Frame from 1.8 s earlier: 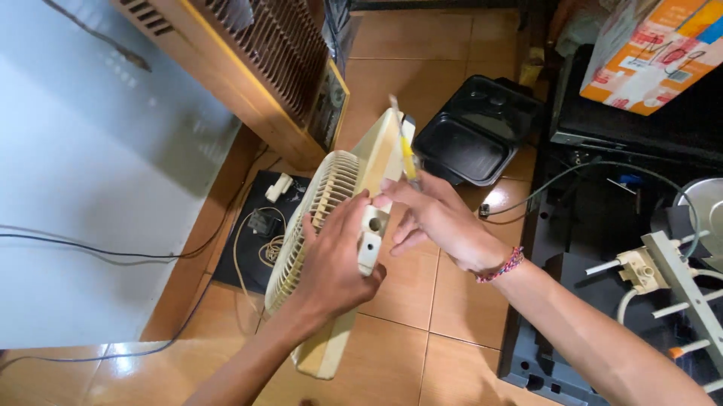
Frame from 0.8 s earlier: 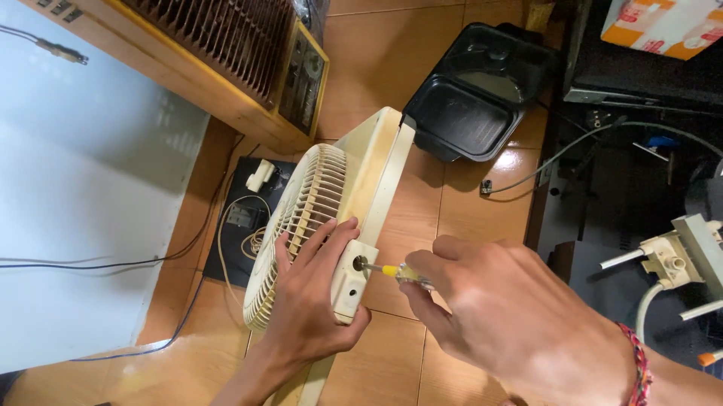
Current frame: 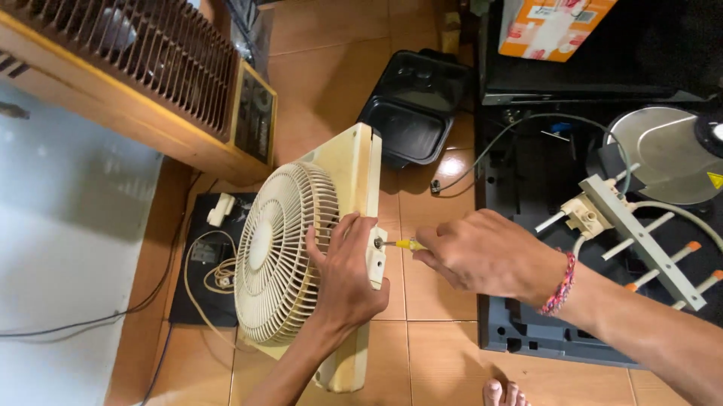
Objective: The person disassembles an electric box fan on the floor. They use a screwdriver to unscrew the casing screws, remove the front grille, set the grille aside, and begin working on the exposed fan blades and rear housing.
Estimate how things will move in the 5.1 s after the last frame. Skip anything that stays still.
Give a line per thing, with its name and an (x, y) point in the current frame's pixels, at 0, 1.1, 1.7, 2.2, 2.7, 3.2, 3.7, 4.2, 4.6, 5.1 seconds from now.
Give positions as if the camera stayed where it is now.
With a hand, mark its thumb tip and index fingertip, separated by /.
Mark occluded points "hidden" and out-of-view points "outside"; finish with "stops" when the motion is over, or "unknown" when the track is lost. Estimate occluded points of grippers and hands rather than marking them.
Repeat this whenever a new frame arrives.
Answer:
cream box fan: (307, 254) (320, 259) (322, 256) (319, 258) stops
yellow-handled screwdriver: (407, 245) (430, 267) (432, 262) stops
white plastic bracket: (376, 257) (411, 275) (409, 271) stops
left hand: (377, 279)/(376, 221) (400, 286)/(412, 242) (402, 285)/(411, 242) (397, 282)/(404, 238) (393, 282)/(400, 236) (393, 280)/(404, 239) (393, 281)/(403, 239) (392, 284)/(402, 240) (395, 281)/(406, 241) (390, 286)/(402, 241)
right hand: (423, 247)/(445, 254) (458, 272)/(449, 270) (434, 267)/(438, 271) (436, 262)/(436, 277) (436, 264)/(435, 260) (434, 261)/(444, 264) (434, 263)/(436, 281) (430, 273)/(435, 268) (433, 266)/(432, 277) (432, 266)/(440, 279)

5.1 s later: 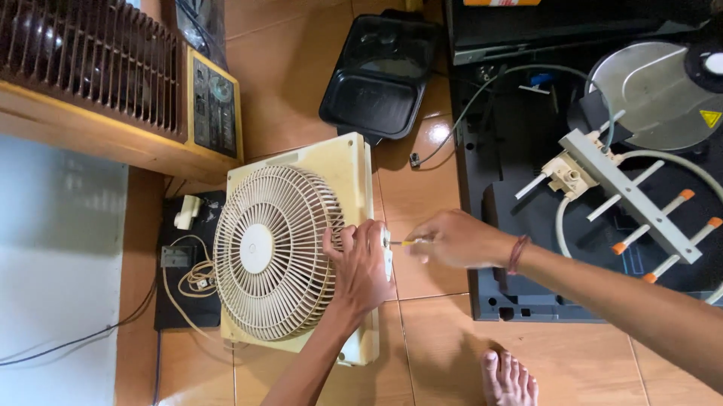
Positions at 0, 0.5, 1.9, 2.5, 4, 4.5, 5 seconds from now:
yellow-handled screwdriver: (410, 241) (403, 242) (403, 239) (404, 240) (400, 235) (397, 233) (407, 232)
white plastic bracket: (387, 253) (385, 250) (383, 248) (379, 246) stops
left hand: (376, 271)/(383, 223) (374, 272)/(381, 222) (369, 262)/(376, 217) (365, 256)/(373, 214) (363, 255)/(370, 211) stops
right hand: (412, 246)/(422, 258) (435, 254)/(414, 238) (416, 241)/(407, 246) (410, 238)/(405, 252) (408, 243)/(402, 241) (414, 236)/(421, 239) (409, 231)/(413, 248)

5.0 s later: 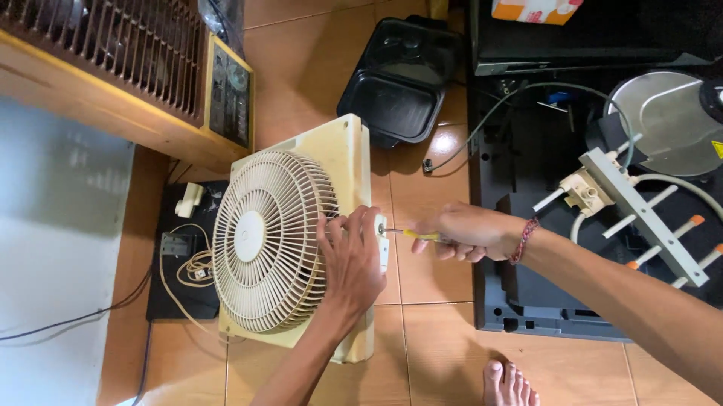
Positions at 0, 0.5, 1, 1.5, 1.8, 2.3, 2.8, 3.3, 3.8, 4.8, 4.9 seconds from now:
yellow-handled screwdriver: (413, 233) (406, 233) (405, 229) (407, 230) (408, 230) (409, 227) (399, 230) (397, 229) (425, 210) (378, 189) (380, 193)
left hand: (362, 251)/(377, 206) (360, 253)/(377, 208) (363, 251)/(377, 206) (361, 256)/(376, 207) (363, 257)/(377, 208) (364, 258)/(376, 207) (360, 258)/(374, 205) (358, 255)/(371, 204) (357, 255)/(371, 203) (363, 251)/(363, 195) (367, 257)/(363, 196)
right hand: (417, 233)/(419, 250) (422, 243)/(413, 230) (418, 227)/(418, 236) (419, 226)/(416, 235) (420, 231)/(427, 251) (418, 218)/(416, 231) (422, 223)/(429, 232) (413, 230)/(411, 231) (423, 224)/(434, 236) (356, 237)/(375, 211) (363, 237)/(376, 214)

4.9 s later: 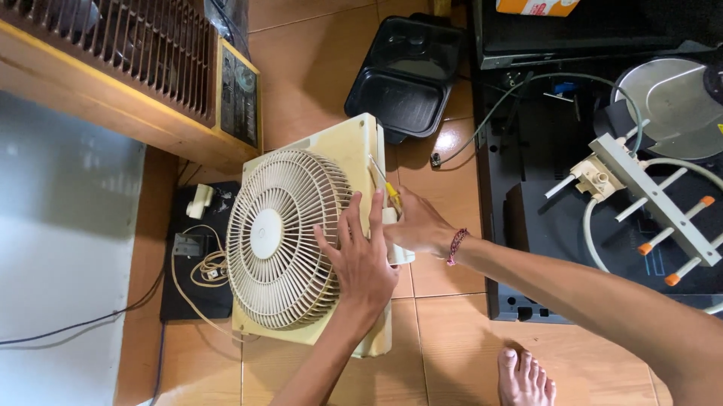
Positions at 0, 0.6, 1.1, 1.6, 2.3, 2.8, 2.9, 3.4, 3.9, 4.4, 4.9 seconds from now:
cream box fan: (304, 237) (301, 237) (305, 236) (304, 239) (296, 262) (289, 271) (289, 271) (292, 272) (288, 264) (295, 264) (289, 260)
yellow-handled screwdriver: (390, 188) (427, 168) (424, 174) (426, 157) (322, 224) (334, 219) (335, 220) (348, 223) (318, 218) (346, 208) (349, 207)
white plastic bracket: (398, 241) (420, 214) (425, 216) (423, 181) stops
left hand: (379, 250)/(375, 190) (386, 255)/(377, 198) (396, 252)/(400, 212) (400, 259)/(400, 225) (236, 281)/(223, 287) (213, 291)/(216, 292) (212, 286)/(219, 287) (224, 264)/(221, 266) (223, 270)/(221, 271) (234, 275)/(225, 289) (214, 259)/(216, 275)
right hand: (375, 231)/(387, 210) (401, 202)/(424, 184) (399, 213)/(427, 192) (416, 186)/(436, 170) (310, 264)/(337, 219) (325, 267)/(350, 215) (324, 268)/(350, 216) (329, 266)/(357, 221) (308, 263)/(329, 213) (325, 244)/(351, 222) (323, 236)/(363, 217)

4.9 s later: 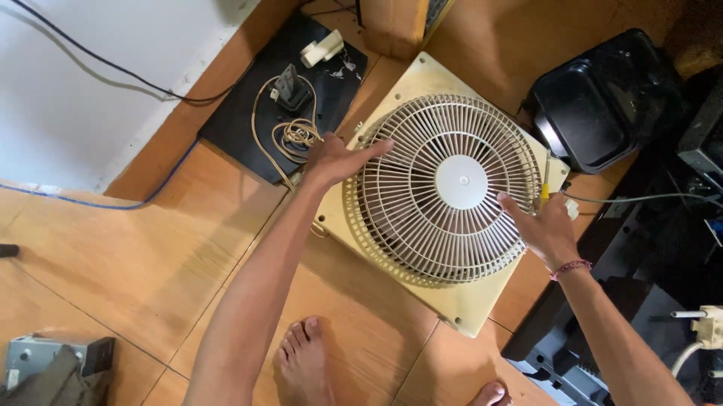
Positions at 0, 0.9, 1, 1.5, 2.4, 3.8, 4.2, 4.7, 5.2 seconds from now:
cream box fan: (445, 192) (423, 204) (422, 202) (423, 204) (437, 195) (624, 102) (645, 105) (496, 189) (467, 191)
yellow-handled screwdriver: (544, 189) (538, 191) (539, 187) (542, 183) (583, 184) outside outside (510, 309) (560, 217)
left hand: (397, 138)/(342, 143) (289, 202)/(304, 222) (280, 198)/(302, 209) (287, 188)/(309, 205) (296, 169)/(299, 175) (429, 12)/outside (587, 144)/(700, 36) (488, 277)/(506, 273) (452, 287)/(465, 293)
right hand: (496, 195)/(534, 204) (503, 200)/(511, 203) (505, 195)/(514, 205) (507, 189)/(521, 207) (525, 200)/(571, 200) (722, 215)/outside (703, 229)/outside (532, 335)/(542, 295) (540, 240)/(551, 243)

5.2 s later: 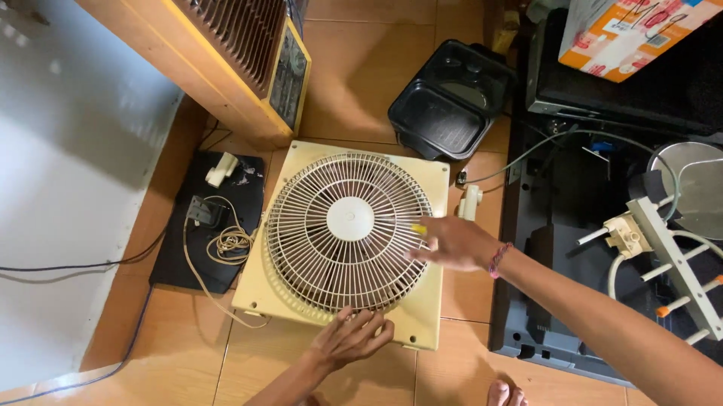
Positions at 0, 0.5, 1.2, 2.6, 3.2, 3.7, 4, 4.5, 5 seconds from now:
cream box fan: (350, 239) (349, 236) (355, 249) (341, 225) (388, 221) (383, 219) (380, 227) (369, 229) (351, 215)
yellow-handled screwdriver: (418, 228) (447, 169) (463, 158) (572, 197) (564, 161) (552, 160) (548, 156) (543, 117) (523, 114)
left hand: (377, 323)/(385, 324) (374, 197)/(350, 163) (358, 221)/(342, 183) (370, 280)/(336, 254) (378, 249)/(358, 207) (398, 397)/(399, 319) (351, 332)/(354, 312) (344, 335)/(330, 306) (346, 321)/(313, 289)
right hand: (409, 254)/(428, 250) (419, 183)/(451, 187) (426, 160)/(449, 171) (476, 219)/(547, 221) (501, 169)/(538, 191) (509, 161)/(520, 179) (507, 161)/(516, 176) (498, 119)/(515, 136) (470, 120)/(499, 127)

